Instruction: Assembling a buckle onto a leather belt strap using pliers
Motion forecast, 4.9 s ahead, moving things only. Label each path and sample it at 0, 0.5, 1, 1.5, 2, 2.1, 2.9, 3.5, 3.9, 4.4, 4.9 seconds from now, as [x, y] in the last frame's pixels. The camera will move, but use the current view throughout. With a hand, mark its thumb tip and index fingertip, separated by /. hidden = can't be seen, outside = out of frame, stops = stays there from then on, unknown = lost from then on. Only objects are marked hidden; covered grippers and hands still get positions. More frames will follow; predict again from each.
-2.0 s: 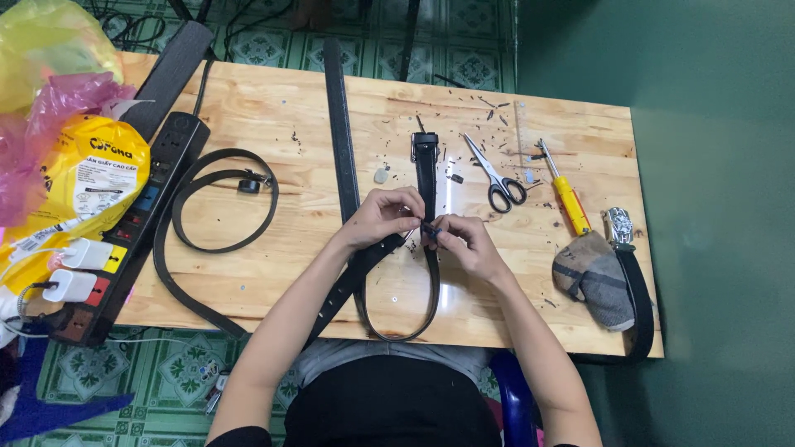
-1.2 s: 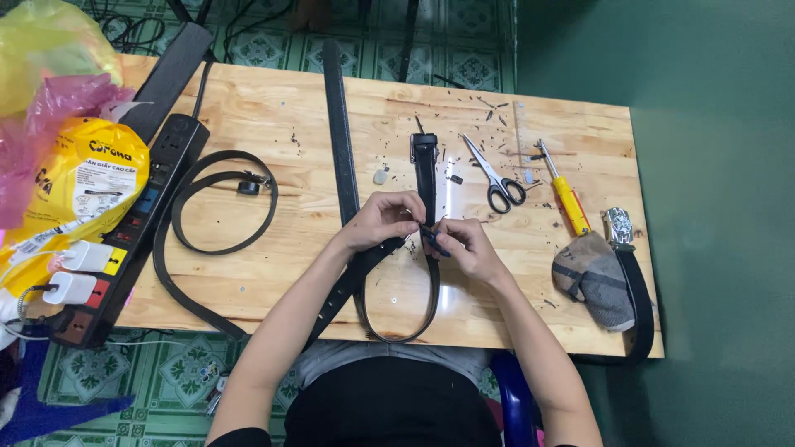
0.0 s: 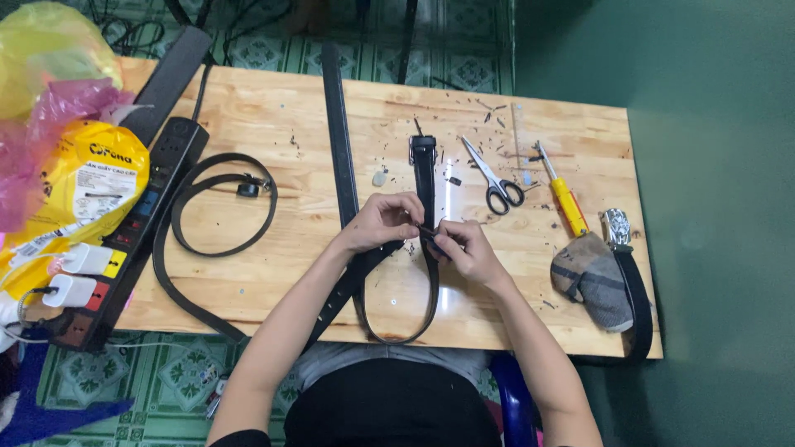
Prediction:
blue-handled pliers: [434, 241] [433, 234] [433, 237] [435, 236] [434, 234] [434, 233] [435, 227] [444, 217] stops
left hand: [423, 232]/[423, 222] [424, 222]/[421, 215] [422, 217]/[424, 216] [421, 212]/[426, 213] [424, 220]/[425, 213] [424, 221]/[426, 214] [421, 205]/[426, 202] [410, 194]/[410, 193] [399, 196]/[400, 195] [411, 198]/[410, 189] [410, 200]/[414, 191]
right hand: [431, 234]/[441, 254] [433, 228]/[443, 248] [434, 229]/[443, 248] [436, 226]/[442, 246] [435, 227]/[444, 246] [435, 228]/[444, 248] [435, 221]/[441, 241] [443, 215]/[445, 240] [439, 216]/[451, 232] stops

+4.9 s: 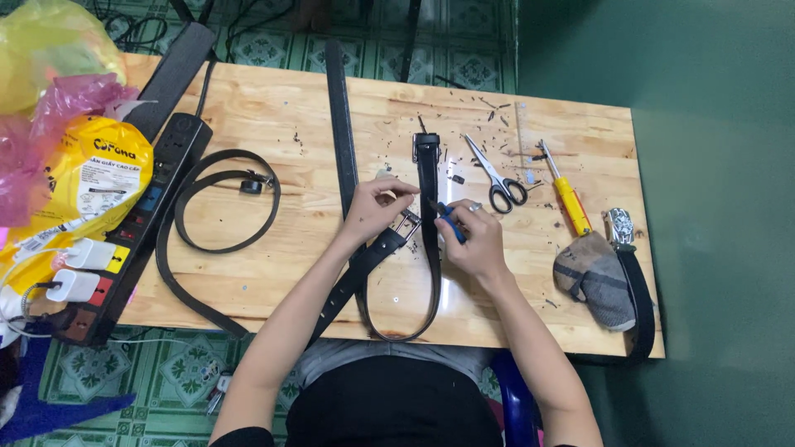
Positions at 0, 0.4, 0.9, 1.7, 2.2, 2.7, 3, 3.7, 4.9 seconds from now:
blue-handled pliers: [448, 219] [448, 218] [444, 218] [448, 217] [455, 187] [437, 166] [443, 175] [438, 185] [446, 191]
left hand: [413, 198]/[417, 189] [414, 198]/[420, 189] [416, 197]/[420, 183] [410, 195]/[414, 185] [407, 166]/[409, 154] [405, 168]/[406, 157] [408, 173]/[407, 160] [412, 183]/[409, 165] [416, 182]/[417, 172]
right hand: [437, 217]/[452, 229] [436, 218]/[455, 225] [434, 218]/[452, 224] [436, 216]/[453, 222] [442, 190]/[455, 199] [432, 153]/[432, 183] [453, 168]/[440, 188] [444, 186]/[436, 186] [440, 191]/[449, 196]

